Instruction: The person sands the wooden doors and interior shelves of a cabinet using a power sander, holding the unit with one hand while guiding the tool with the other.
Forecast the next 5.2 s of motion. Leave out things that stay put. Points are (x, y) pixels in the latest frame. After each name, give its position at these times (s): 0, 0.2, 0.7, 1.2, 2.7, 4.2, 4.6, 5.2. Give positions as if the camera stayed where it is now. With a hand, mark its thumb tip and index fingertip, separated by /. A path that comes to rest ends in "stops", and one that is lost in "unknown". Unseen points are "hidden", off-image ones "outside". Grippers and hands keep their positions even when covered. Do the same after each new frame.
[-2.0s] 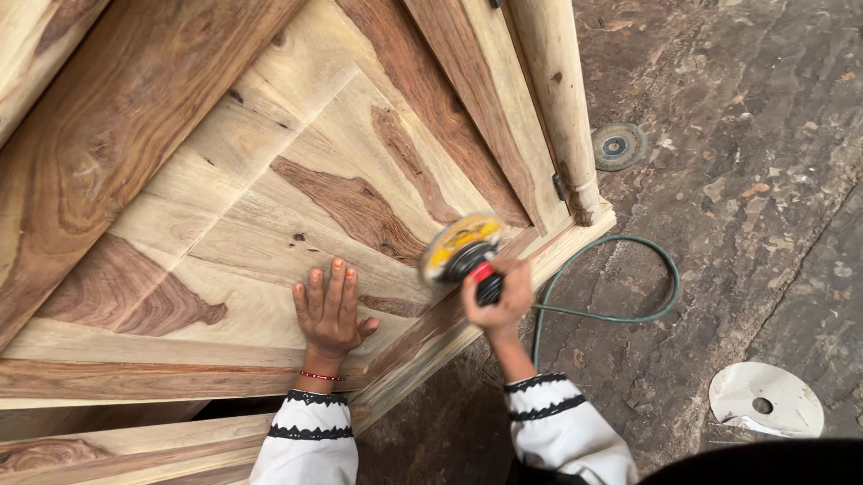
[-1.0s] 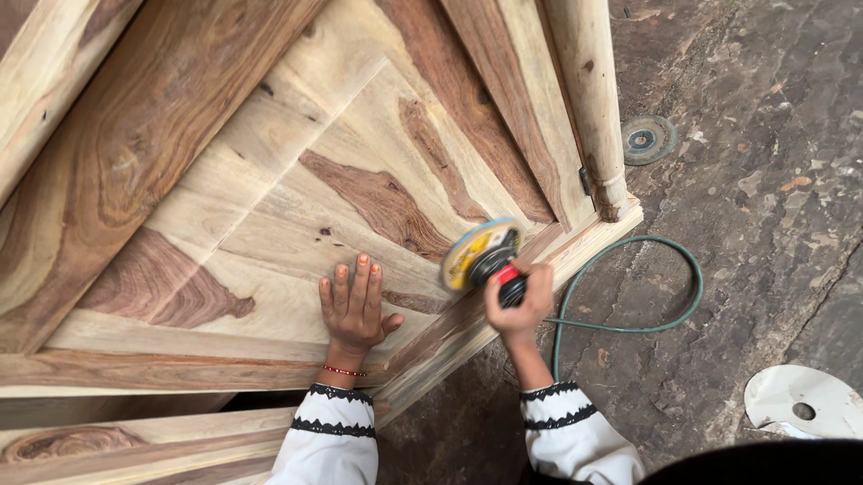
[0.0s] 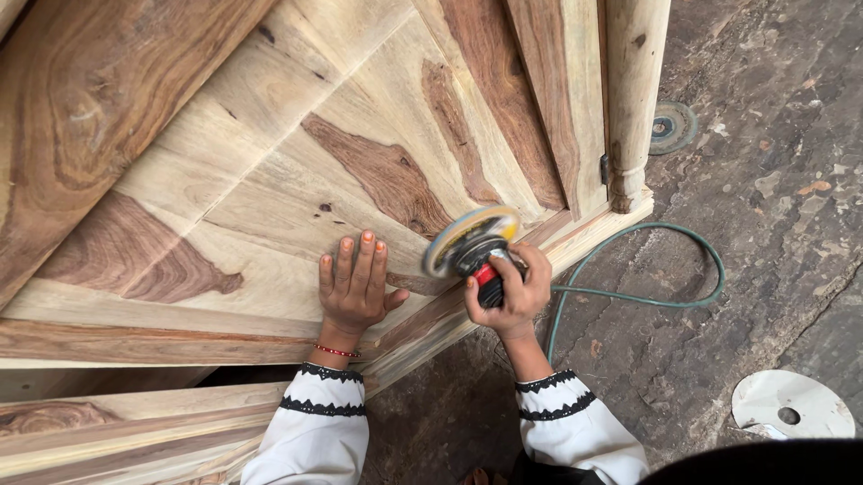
power sander with yellow disc: (479, 252) (505, 240) (521, 234) (545, 233) (532, 221) (484, 231) (447, 262) (448, 266)
left hand: (405, 291)/(382, 242) (405, 291)/(382, 242) (406, 289)/(381, 241) (405, 290)/(381, 241) (407, 300)/(378, 247) (404, 315)/(375, 279) (403, 321)/(381, 277) (495, 340)/(503, 310)
right hand: (475, 276)/(496, 259) (508, 259)/(530, 242) (523, 251)/(546, 236) (554, 244)/(570, 233) (535, 241)/(549, 227) (476, 258)/(491, 237) (436, 295)/(441, 273) (443, 280)/(454, 280)

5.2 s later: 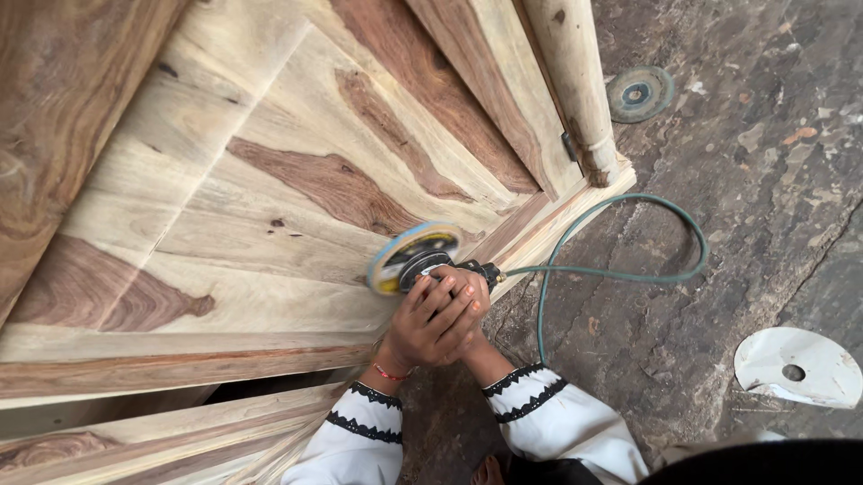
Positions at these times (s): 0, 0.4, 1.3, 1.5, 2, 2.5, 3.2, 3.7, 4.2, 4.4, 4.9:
power sander with yellow disc: (421, 263) (418, 256) (492, 212) (495, 203) (515, 199) (484, 211) (514, 296) (524, 321) (531, 316) (535, 315) (521, 311)
left hand: (473, 331)/(477, 302) (460, 323)/(475, 303) (544, 272)/(554, 249) (552, 259)/(562, 238) (574, 249)/(584, 232) (542, 264)/(551, 250) (461, 345)/(471, 322) (359, 325)/(361, 306) (339, 319)/(343, 298) (341, 317)/(345, 296) (345, 314)/(342, 294)
right hand: (420, 277)/(431, 276) (415, 282)/(421, 275) (493, 241)/(499, 231) (509, 235)/(514, 224) (519, 230)/(524, 218) (497, 246)/(499, 231) (498, 319)/(502, 301) (528, 345)/(545, 317) (530, 355)/(550, 302) (529, 351)/(553, 300) (508, 347)/(547, 305)

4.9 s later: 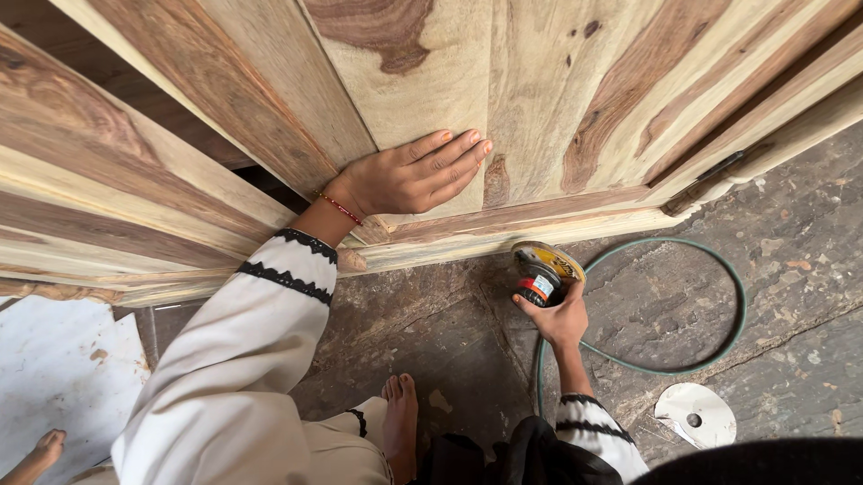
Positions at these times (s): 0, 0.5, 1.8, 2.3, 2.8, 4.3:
power sander with yellow disc: (543, 275) (503, 354) (468, 242) (428, 257) (421, 208) (446, 216)
wooden cabinet door with oval knot: (108, 189) (108, 189) (108, 189) (108, 189) (108, 189) outside
wooden cabinet door with dark streaks: (506, 81) (506, 81) (503, 96) (462, 84) stops
left hand: (462, 182)/(475, 160) (460, 181)/(475, 154) (436, 130)/(460, 101) (441, 238)/(459, 177) (475, 237)/(477, 231) (241, 171)/(251, 161)
right hand: (517, 299)/(565, 282) (492, 340)/(510, 333) (471, 286)/(473, 258) (414, 258)/(403, 249) (420, 240)/(419, 235) (432, 235)/(458, 228)

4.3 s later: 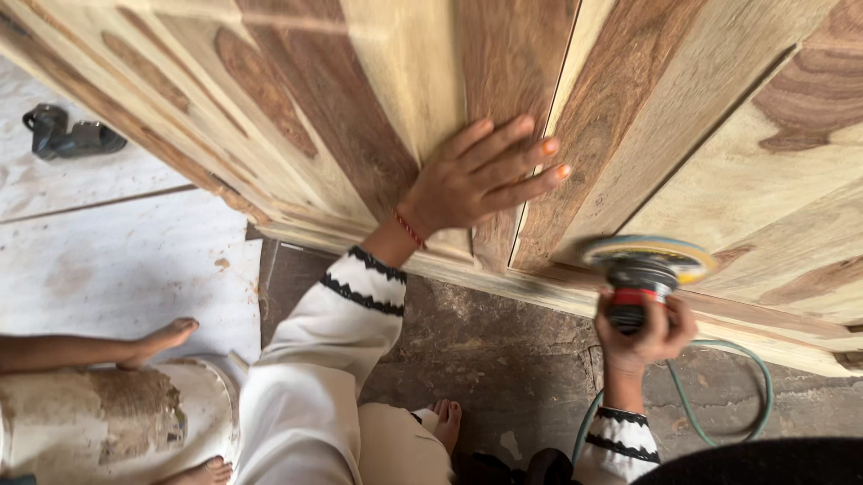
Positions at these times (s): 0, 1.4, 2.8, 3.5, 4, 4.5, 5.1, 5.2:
power sander with yellow disc: (642, 276) (482, 175) (492, 268) (462, 198) (459, 205) (443, 347) (509, 337) (527, 336)
wooden cabinet door with oval knot: (324, 115) (370, 147) stops
left hand: (526, 173)/(568, 171) (519, 209)/(502, 181) (519, 311)/(522, 302) (492, 296)/(496, 281) (478, 305)/(493, 279) (498, 300)/(514, 290) (540, 232)/(571, 219) (566, 226)/(599, 212)
right hand: (613, 288)/(655, 294) (451, 222)/(454, 192) (479, 296)/(478, 280) (454, 219)/(481, 231) (450, 254)/(455, 223) (444, 348)/(452, 322) (504, 349)/(530, 337) (525, 343)/(552, 336)

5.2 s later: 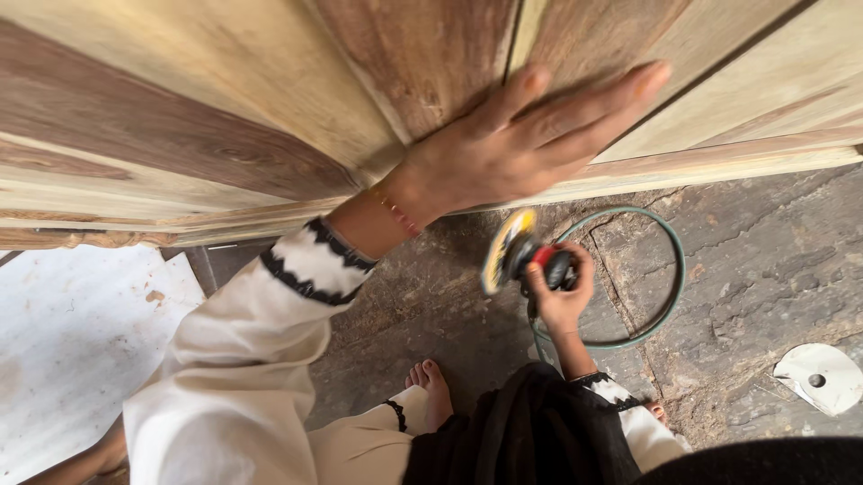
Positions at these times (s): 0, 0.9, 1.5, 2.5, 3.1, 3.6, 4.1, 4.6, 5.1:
power sander with yellow disc: (526, 257) (537, 211) (548, 206) (426, 205) (434, 208) (442, 205) (419, 208) (360, 216) (326, 219)
wooden cabinet door with oval knot: (189, 121) (189, 121) (189, 121) (189, 121) (151, 116) (198, 111) (216, 98) (222, 106) (215, 97)
wooden cabinet door with dark streaks: (728, 74) (725, 3) (743, 51) (625, 174) stops
left hand: (551, 137)/(601, 103) (567, 126)/(623, 86) (555, 124)/(624, 94) (465, 269)/(463, 240) (461, 272)/(467, 245) (472, 279)/(472, 245) (456, 273)/(456, 253) (389, 262)/(387, 254) (352, 276)/(348, 257)
right hand: (526, 267)/(554, 248) (513, 216)/(550, 217) (527, 218)/(569, 222) (419, 247)/(408, 228) (440, 254)/(423, 235) (446, 245)/(434, 224) (420, 247)/(412, 228) (370, 254)/(359, 237) (338, 259)/(324, 240)

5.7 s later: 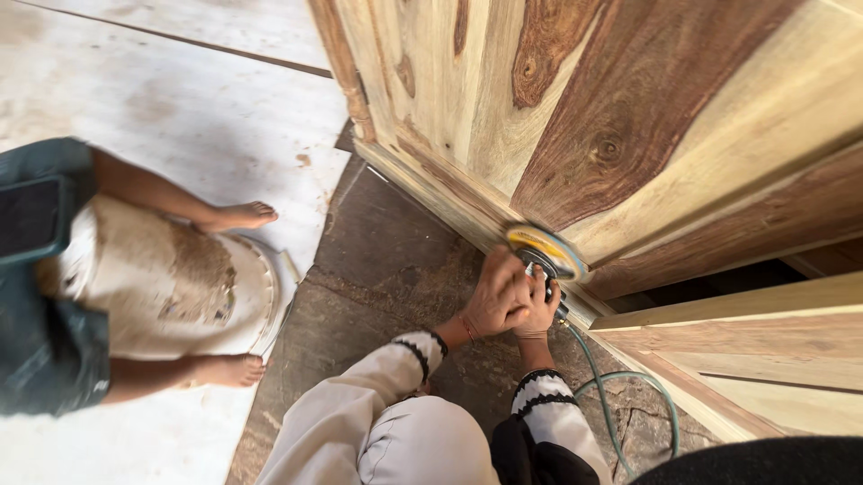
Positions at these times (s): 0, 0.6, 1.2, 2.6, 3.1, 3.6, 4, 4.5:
power sander with yellow disc: (542, 257) (523, 250) (452, 199) (442, 211) (474, 246) (462, 241) (456, 301) (465, 301)
wooden cabinet door with oval knot: (573, 108) (573, 108) (546, 109) (548, 111) (547, 113) (547, 113) (547, 113) (564, 125)
left hand: (529, 310)/(525, 272) (512, 278)/(495, 263) (442, 224)/(429, 210) (439, 244)/(425, 224) (466, 273)/(453, 258) (444, 259)/(443, 245) (507, 227)/(490, 172) (515, 206)/(521, 173)
right hand: (508, 289)/(515, 268) (492, 279)/(488, 261) (426, 222)/(424, 208) (428, 254)/(422, 225) (472, 280)/(456, 255) (460, 270)/(442, 244) (463, 310)/(447, 277) (458, 320)/(478, 282)

